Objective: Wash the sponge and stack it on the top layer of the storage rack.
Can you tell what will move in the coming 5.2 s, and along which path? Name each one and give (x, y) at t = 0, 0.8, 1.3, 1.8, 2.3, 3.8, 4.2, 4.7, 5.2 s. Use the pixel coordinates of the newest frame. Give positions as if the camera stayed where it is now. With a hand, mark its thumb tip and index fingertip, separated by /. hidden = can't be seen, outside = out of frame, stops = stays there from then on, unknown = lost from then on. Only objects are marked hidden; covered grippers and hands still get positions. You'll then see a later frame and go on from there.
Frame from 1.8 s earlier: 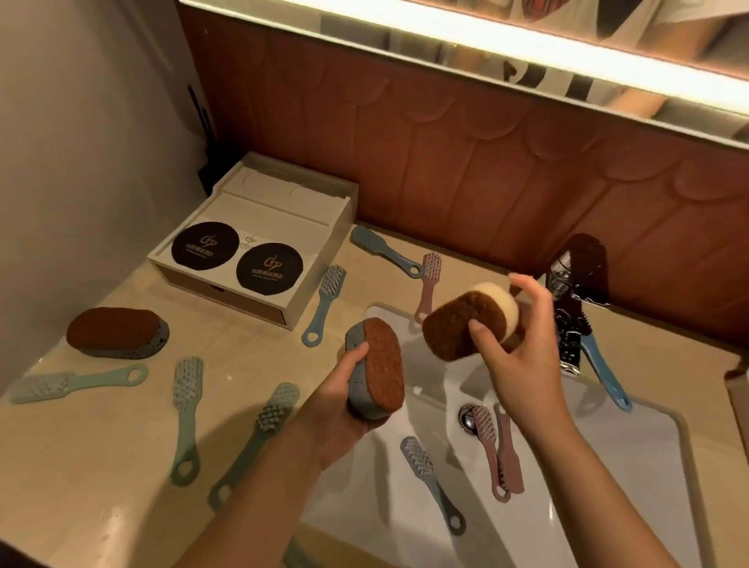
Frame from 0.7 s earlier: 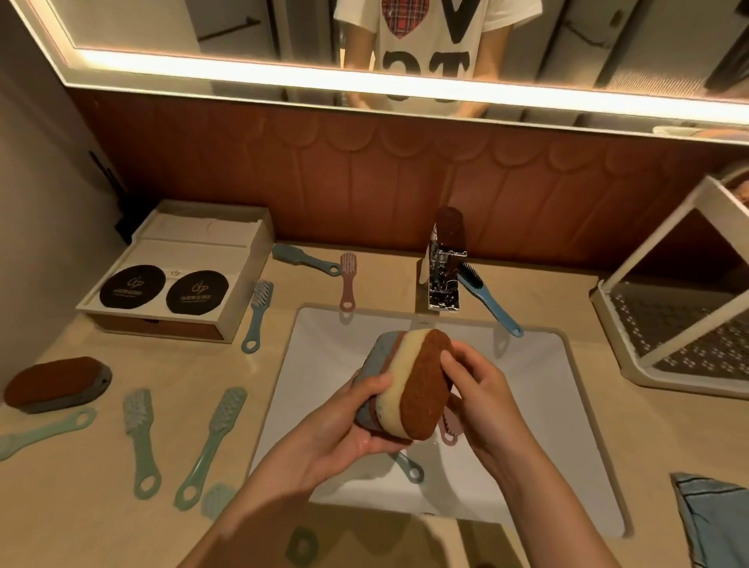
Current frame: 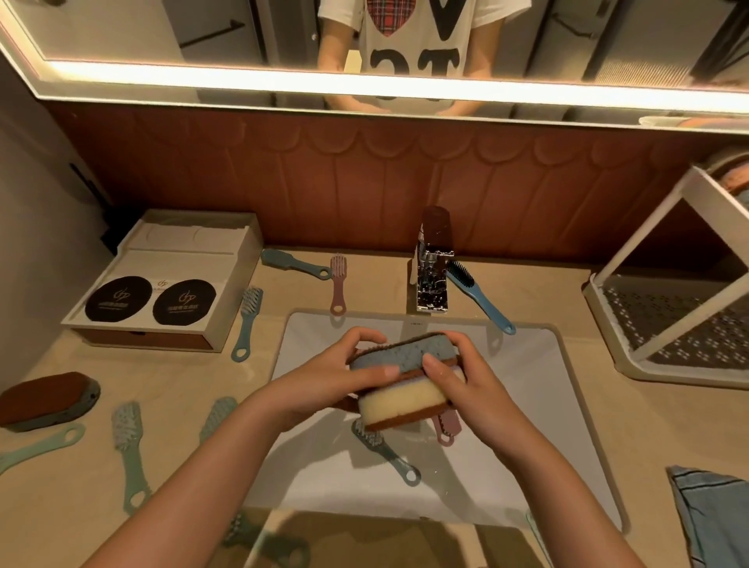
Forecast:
blue sponge with brown scouring side: (404, 358) (500, 352) (552, 340) outside outside outside outside outside hidden
yellow sponge with brown scouring side: (405, 403) (503, 402) (560, 383) outside outside outside outside outside hidden
left hand: (400, 366)/(397, 343) (499, 342)/(507, 362) (556, 327)/(538, 324) outside/(724, 207) outside outside outside (682, 289)/(662, 286) (336, 391)/(336, 387)
right hand: (424, 352)/(423, 333) (506, 342)/(493, 350) (581, 343)/(566, 322) outside outside outside outside (710, 274)/(699, 281) (427, 373)/(421, 382)

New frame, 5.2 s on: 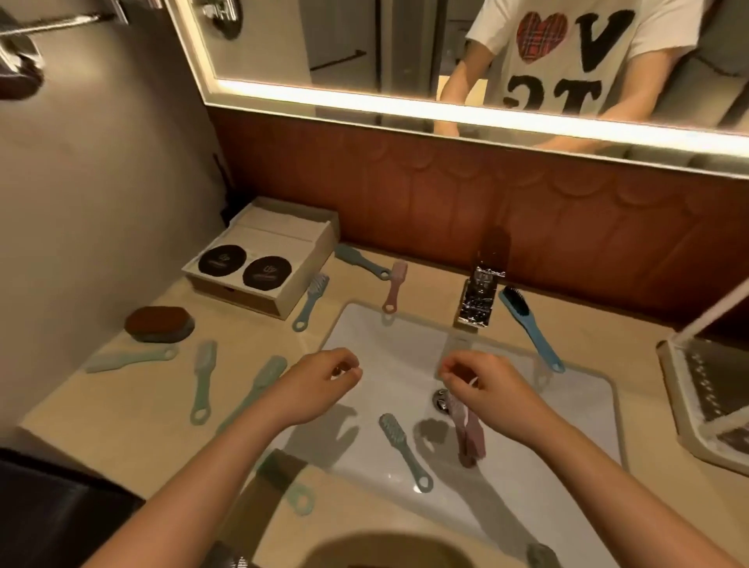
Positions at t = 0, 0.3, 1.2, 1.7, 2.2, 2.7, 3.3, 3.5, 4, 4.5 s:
blue sponge with brown scouring side: (159, 324) (159, 324) (167, 325) (223, 305) (335, 375) (383, 406) (374, 384) (389, 377) (429, 389) (525, 402)
left hand: (360, 368)/(363, 367) (243, 376)/(241, 363) (174, 337)/(163, 306) (237, 321)/(226, 287) (333, 362)/(330, 339) (377, 381)/(382, 390) (369, 353)/(362, 366) (381, 350)/(376, 359) (423, 365)/(424, 387) (525, 354)/(509, 354)
right hand: (443, 372)/(436, 380) (346, 379)/(341, 389) (316, 361)/(312, 370) (279, 329)/(279, 324) (359, 367)/(353, 357) (398, 381)/(392, 378) (374, 359)/(369, 374) (392, 358)/(376, 371) (433, 366)/(415, 390) (554, 405)/(561, 373)

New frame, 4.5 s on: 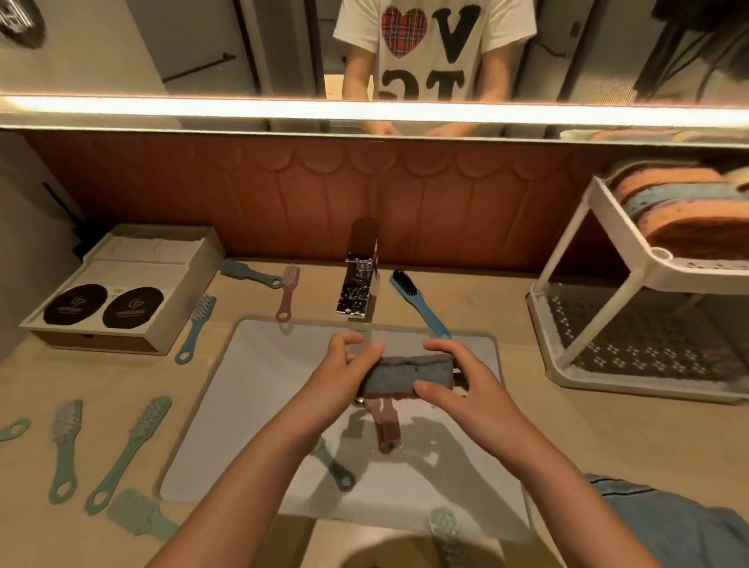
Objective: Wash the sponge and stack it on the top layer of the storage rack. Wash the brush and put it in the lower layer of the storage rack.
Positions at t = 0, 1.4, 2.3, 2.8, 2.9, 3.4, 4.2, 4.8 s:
blue sponge with brown scouring side: (406, 377) (687, 248) (703, 236) stops
pink scrub brush: outside outside outside outside outside outside (362, 520) (473, 414)
green scrub brush: (447, 541) (447, 541) (447, 541) (447, 541) (447, 541) (447, 541) (480, 509) (641, 448)
left hand: (382, 334)/(378, 336) (710, 257)/(681, 214) (659, 267)/(661, 261) (366, 416)/(375, 408) (331, 445)/(340, 432) outside/(315, 507) (343, 524)/(340, 512) (461, 433)/(468, 434)
right hand: (413, 375)/(416, 344) outside (688, 267)/(686, 267) (431, 447)/(436, 449) (410, 471)/(411, 457) (439, 517)/(464, 491) (462, 497)/(469, 463) (615, 428)/(609, 400)

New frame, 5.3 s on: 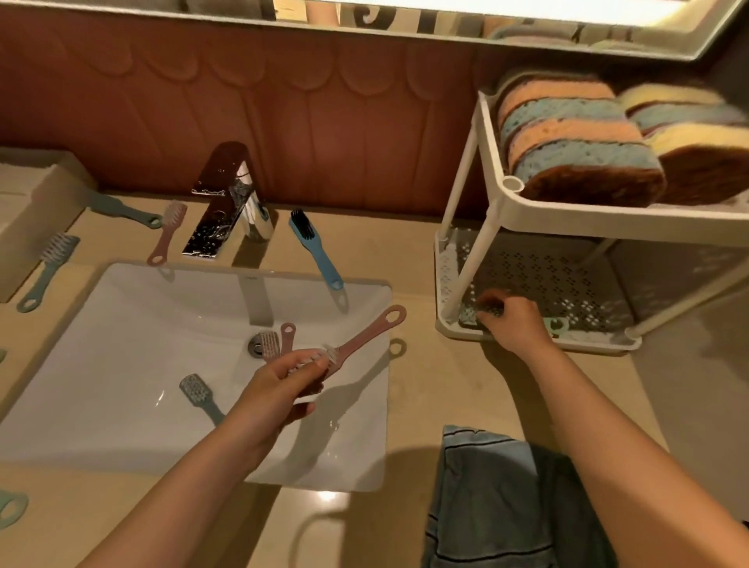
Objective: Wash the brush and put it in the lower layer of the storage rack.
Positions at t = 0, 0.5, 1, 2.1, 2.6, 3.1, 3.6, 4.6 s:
pink scrub brush: (355, 344) (386, 343) (463, 334) (489, 303) (484, 310) stops
green scrub brush: (513, 320) (490, 326) stops
gray-blue scrub brush: (205, 401) (205, 401) (205, 401) (205, 401) (205, 401) (205, 401) (205, 403) (207, 420)
pink scrub brush: (288, 340) (288, 340) (288, 340) (288, 340) (288, 340) (288, 340) (283, 351) (291, 369)
left hand: (327, 358)/(335, 356) (368, 345)/(370, 341) (462, 318)/(457, 301) (472, 270)/(463, 261) (402, 358)/(401, 362) (232, 393)/(241, 399) (195, 395)/(182, 383) (191, 411)/(187, 389)
right hand: (477, 311)/(477, 304) (496, 308)/(485, 303) (462, 336)/(460, 318) (489, 306)/(487, 292) (437, 352)/(424, 348) (296, 408)/(294, 405) (262, 399)/(262, 373) (280, 381)/(294, 363)

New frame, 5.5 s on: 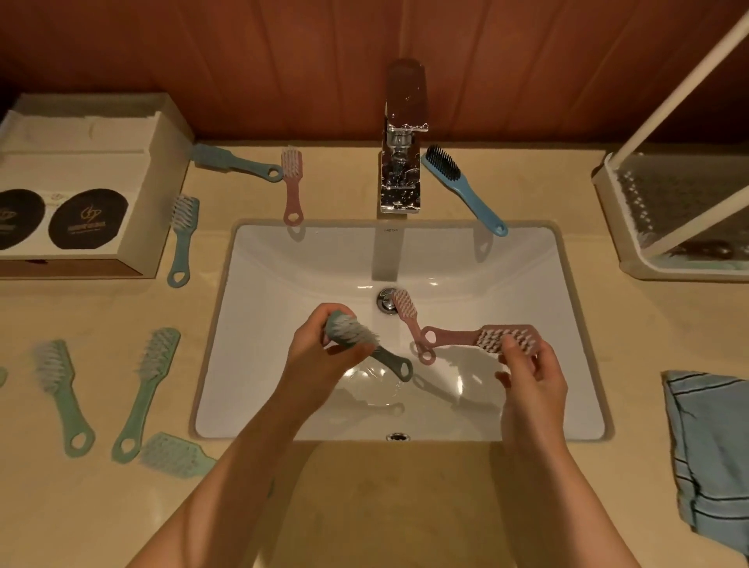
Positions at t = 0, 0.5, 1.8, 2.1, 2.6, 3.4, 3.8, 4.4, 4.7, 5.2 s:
gray-blue scrub brush: (367, 344) (469, 325) (631, 289) (661, 303) outside outside outside (724, 207) stops
pink scrub brush: (482, 338) (610, 318) (650, 220) (657, 222) (724, 225) stops
left hand: (372, 346)/(360, 325) (459, 312)/(459, 279) (603, 264)/(598, 257) (629, 275)/(620, 266) (722, 279)/(697, 270) (733, 214)/(724, 207) (727, 215)/(708, 217) (729, 215)/(713, 208) (738, 211)/(730, 201) (541, 303)/(540, 307)
right hand: (507, 335)/(508, 325) (669, 306)/(663, 284) (659, 215)/(644, 211) (668, 216)/(652, 203) (735, 289)/(715, 263) outside (687, 190)/(674, 189) (694, 217)/(681, 211) (737, 258)/(737, 255) (598, 320)/(580, 319)

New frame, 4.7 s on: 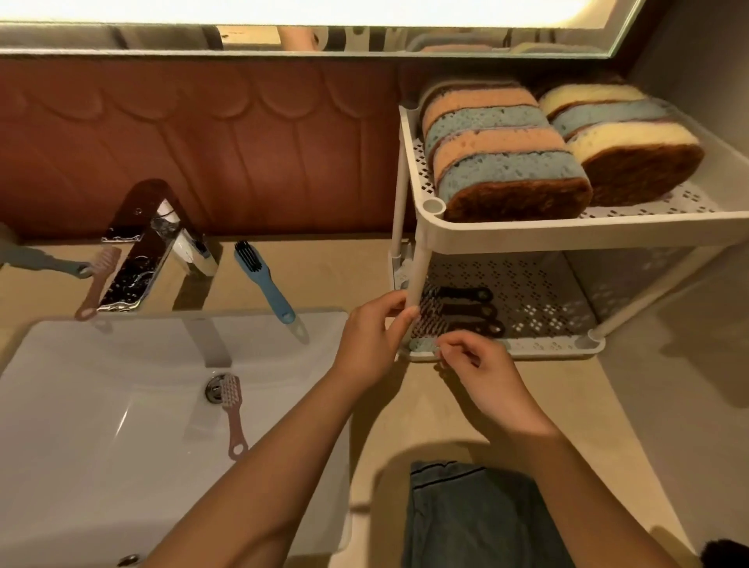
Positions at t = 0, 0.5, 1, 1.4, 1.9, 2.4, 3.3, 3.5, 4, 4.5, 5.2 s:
pink scrub brush: (234, 416) (234, 416) (234, 416) (226, 417) (227, 413) (136, 393) (235, 433) (281, 419) (425, 385) (443, 282) (417, 270)
green scrub brush: hidden outside outside outside outside outside (144, 469) (211, 463) (322, 421) (332, 363) (338, 364)
left hand: (419, 304)/(425, 294) (249, 402)/(264, 404) (25, 473)/(38, 457) outside outside outside (165, 409)/(174, 403) (231, 408)/(236, 393) (300, 363)/(318, 361) (297, 328)/(312, 332) (305, 332)/(319, 333)
right hand: (438, 346)/(428, 345) (312, 416)/(297, 416) (203, 463)/(204, 467) (214, 451)/(226, 436) (214, 446)/(217, 448) (108, 434)/(99, 450) (207, 465)/(221, 426) (246, 442)/(273, 395) (414, 395)/(418, 381) (439, 283)/(442, 278) (425, 259)/(433, 267)

